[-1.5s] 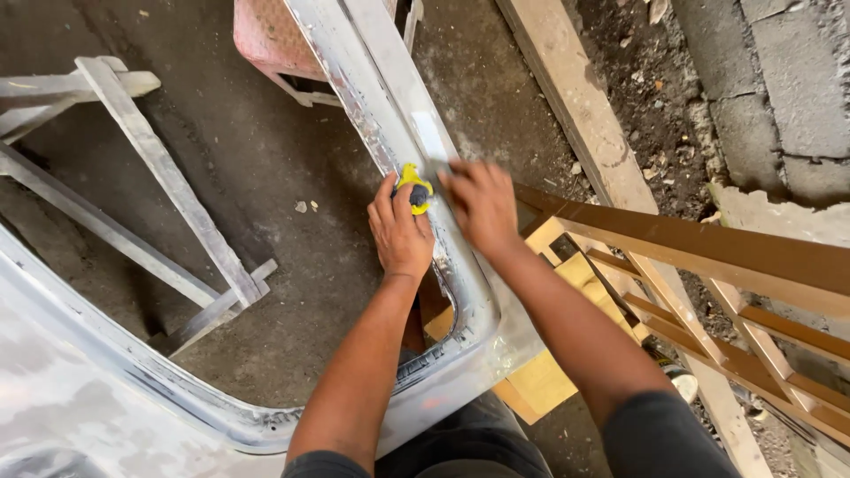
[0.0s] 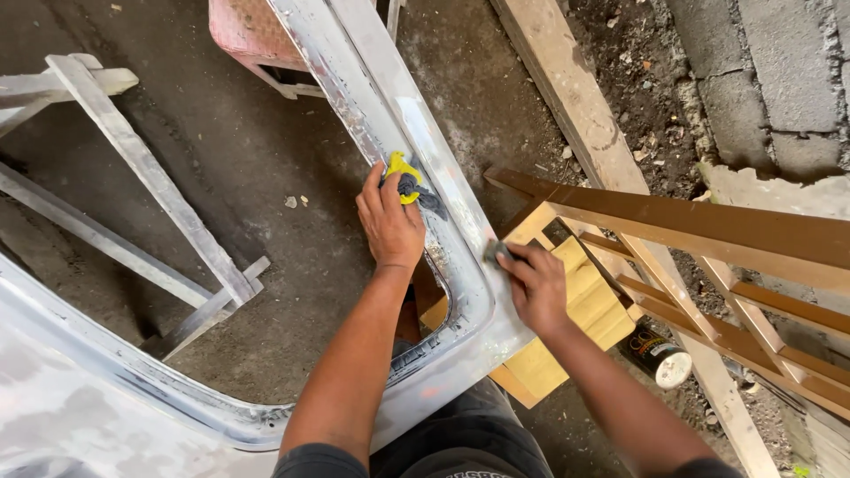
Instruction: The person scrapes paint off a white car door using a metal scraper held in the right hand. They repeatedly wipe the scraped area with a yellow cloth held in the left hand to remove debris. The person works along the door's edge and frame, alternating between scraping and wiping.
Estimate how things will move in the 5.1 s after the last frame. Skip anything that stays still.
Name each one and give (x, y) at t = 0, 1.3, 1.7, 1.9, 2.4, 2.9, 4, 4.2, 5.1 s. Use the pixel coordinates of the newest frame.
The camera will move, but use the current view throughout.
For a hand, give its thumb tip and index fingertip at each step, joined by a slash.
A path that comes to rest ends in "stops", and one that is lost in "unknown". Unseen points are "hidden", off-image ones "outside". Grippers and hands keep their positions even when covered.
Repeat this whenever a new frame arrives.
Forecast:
small gray scraper block: (495, 251) (488, 233) (405, 97) (461, 210) (404, 117) (423, 144) (483, 248) (501, 271) (504, 264)
yellow and gray cloth: (409, 186) (407, 184) (406, 184) (405, 184) (410, 182) (407, 181) (410, 186) (430, 204) (476, 287)
left hand: (408, 201)/(396, 173) (408, 201)/(396, 174) (408, 201)/(394, 172) (408, 202)/(396, 174) (409, 203)/(398, 176) (409, 202)/(396, 174) (408, 201)/(397, 174) (430, 224)/(421, 199) (480, 232)/(470, 169)
right hand: (502, 266)/(492, 252) (495, 250)/(488, 234) (421, 125)/(418, 113) (473, 233)/(463, 215) (418, 138)/(406, 123) (434, 163)/(426, 148) (492, 267)/(482, 252) (509, 297)/(502, 279) (503, 285)/(508, 270)

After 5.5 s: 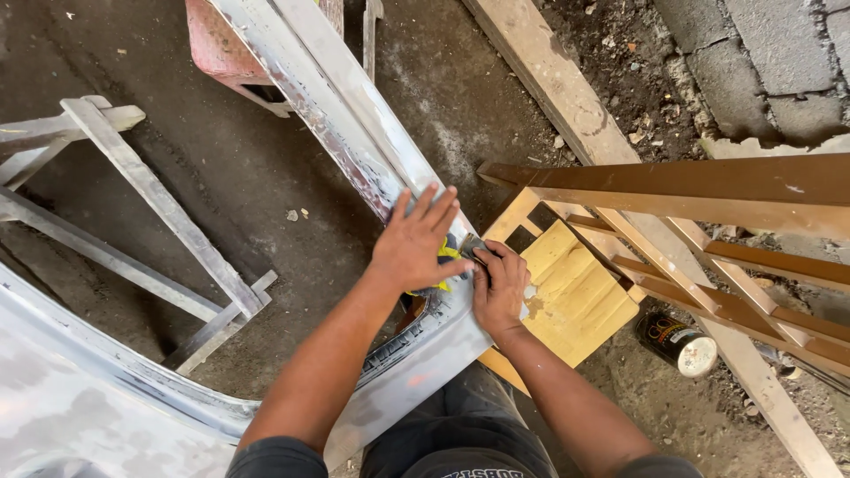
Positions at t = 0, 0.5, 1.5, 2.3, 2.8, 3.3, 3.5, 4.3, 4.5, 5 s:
small gray scraper block: (473, 247) (472, 248) (476, 248) (471, 249) (443, 220) (400, 162) (457, 240) (409, 182) (353, 114) (395, 162)
yellow and gray cloth: (442, 262) (442, 262) (442, 262) (414, 236) (401, 233) stops
left hand: (471, 269)/(452, 201) (455, 249)/(435, 186) (436, 224)/(430, 166) (426, 253)/(430, 229) (404, 233)/(392, 212) stops
right hand: (476, 268)/(477, 252) (476, 268)/(477, 253) (477, 269)/(479, 254) (478, 267)/(475, 251) (463, 237)/(447, 224) (420, 178)/(406, 166) (469, 246)/(455, 234) (424, 195)/(414, 186) (370, 132)/(363, 123) (412, 176)/(398, 165)

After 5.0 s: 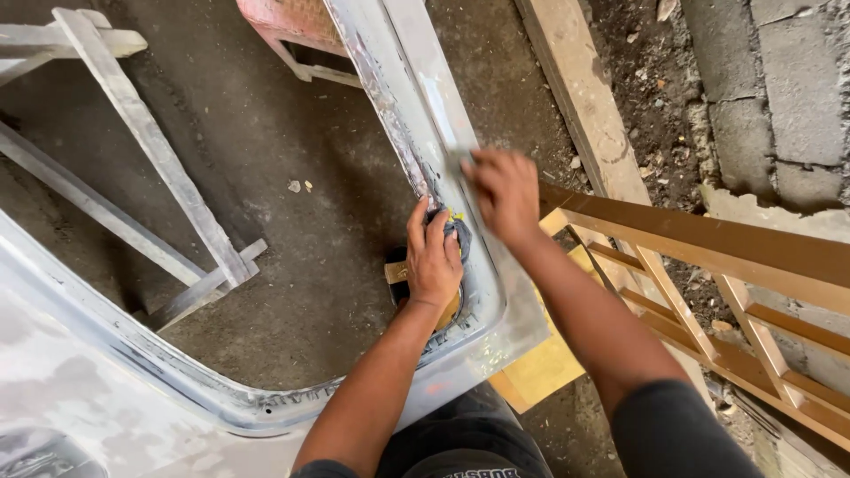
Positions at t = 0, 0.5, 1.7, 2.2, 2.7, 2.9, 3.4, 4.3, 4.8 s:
small gray scraper block: (460, 159) (490, 246) (472, 199) (426, 95) (518, 289) (517, 278) stops
yellow and gray cloth: (453, 231) (455, 235) (454, 232) (453, 232) (475, 266) (486, 271) (477, 287) stops
left hand: (453, 238)/(445, 213) (454, 237)/(445, 214) (454, 240)/(448, 216) (455, 238)/(450, 214) (482, 270)/(471, 245) (504, 289)/(478, 251) (502, 289)/(500, 223) (480, 191)/(466, 133) (505, 332)/(502, 256)
right hand: (473, 178)/(463, 164) (506, 255)/(491, 242) (491, 222)/(477, 201) (441, 121)/(435, 109) (520, 309)/(521, 297) (518, 298)/(522, 287) stops

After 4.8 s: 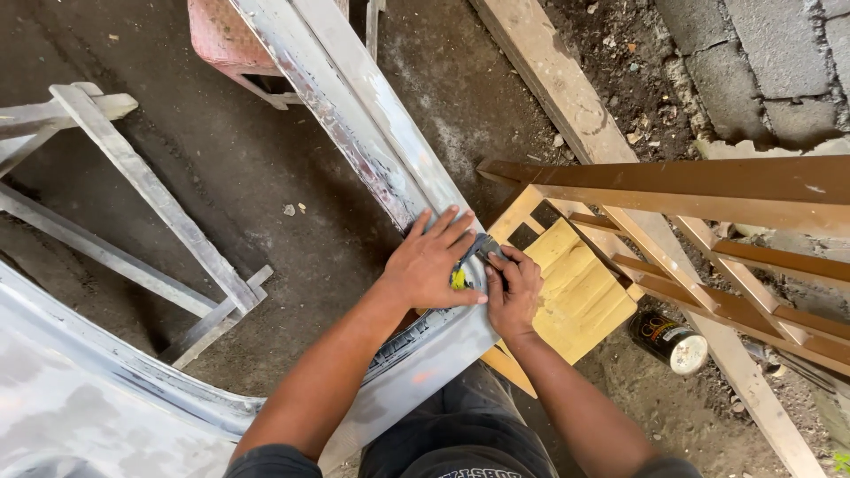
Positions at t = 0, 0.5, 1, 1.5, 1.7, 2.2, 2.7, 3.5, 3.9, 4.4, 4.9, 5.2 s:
small gray scraper block: (487, 248) (488, 252) (487, 255) (426, 170) (453, 225) (455, 224) (445, 206) (459, 219) (478, 258) (480, 253) (469, 234) (436, 199)
yellow and gray cloth: (462, 271) (462, 271) (462, 271) (443, 272) (443, 270) (445, 262) stops
left hand: (480, 302)/(468, 231) (475, 292)/(452, 213) (481, 313)/(453, 238) (453, 284)/(446, 273) (450, 280)/(443, 273) (452, 270)/(445, 265) stops
right hand: (489, 271)/(491, 258) (490, 274)/(491, 261) (490, 277)/(491, 263) (442, 194)/(437, 182) (467, 243)/(456, 229) (469, 244)/(459, 233) (455, 221)/(449, 210) (466, 233)/(462, 225) (485, 270)/(480, 260) (487, 269)/(481, 257) (475, 246)/(474, 243) (448, 214)/(441, 205)

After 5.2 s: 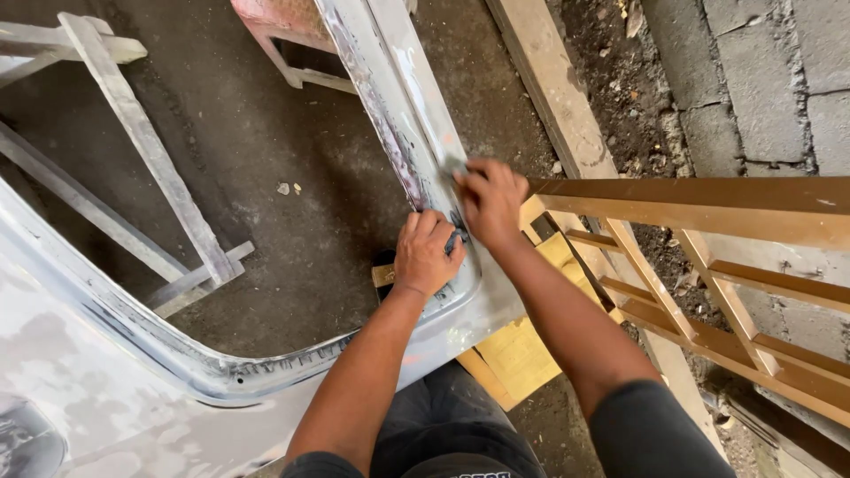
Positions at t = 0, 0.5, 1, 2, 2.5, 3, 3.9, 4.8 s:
small gray scraper block: (454, 169) (463, 193) (474, 213) (486, 232) (482, 226) (487, 219) (444, 142) (496, 258)
yellow and gray cloth: (452, 236) (451, 237) (451, 236) (452, 239) (452, 240) (452, 241) (456, 239) (454, 272)
left hand: (458, 239)/(451, 234) (456, 241)/(449, 235) (457, 238)/(449, 235) (458, 239)/(451, 235) (458, 240)/(451, 236) (459, 242)/(451, 238) (462, 243)/(455, 238) (469, 250)/(464, 191)
right hand: (463, 187)/(458, 175) (467, 207)/(461, 197) (481, 236)/(475, 222) (488, 248)/(484, 233) (485, 246)/(484, 232) (490, 240)/(489, 229) (453, 167)/(448, 156) (495, 278)/(498, 265)

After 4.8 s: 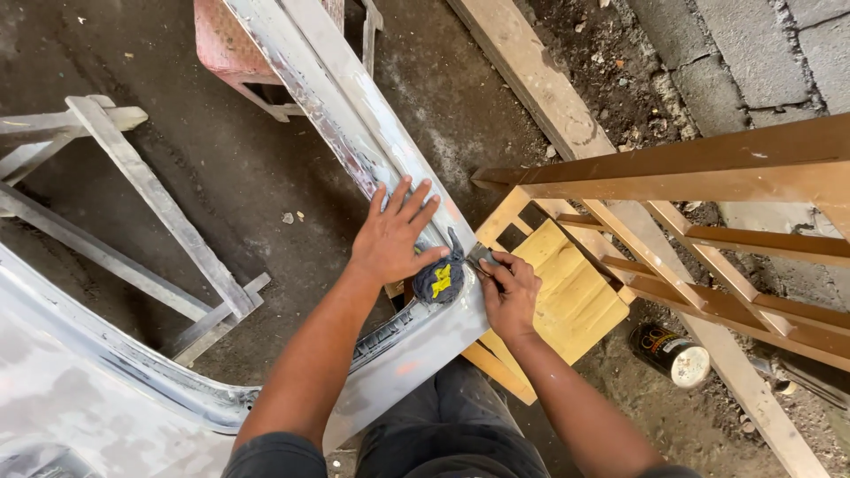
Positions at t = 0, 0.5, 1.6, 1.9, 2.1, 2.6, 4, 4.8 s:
small gray scraper block: (479, 256) (479, 255) (481, 253) (482, 255) (469, 241) (452, 239) (399, 149) (488, 254)
yellow and gray cloth: (440, 278) (440, 278) (440, 278) (451, 264) (455, 274) (444, 265) (441, 256) (458, 239)
left hand: (447, 254)/(434, 197) (446, 241)/(425, 194) (453, 226)/(429, 192) (467, 268)/(449, 232) (466, 288)/(456, 259) (449, 263)/(441, 255) (449, 263)/(440, 257) (396, 144)/(397, 137)
right hand: (482, 277)/(482, 263) (484, 277)/(483, 262) (485, 275)/(485, 261) (486, 274)/(487, 261) (475, 260)/(472, 245) (463, 248)/(452, 239) (415, 171)/(408, 163) (486, 275)/(491, 265)

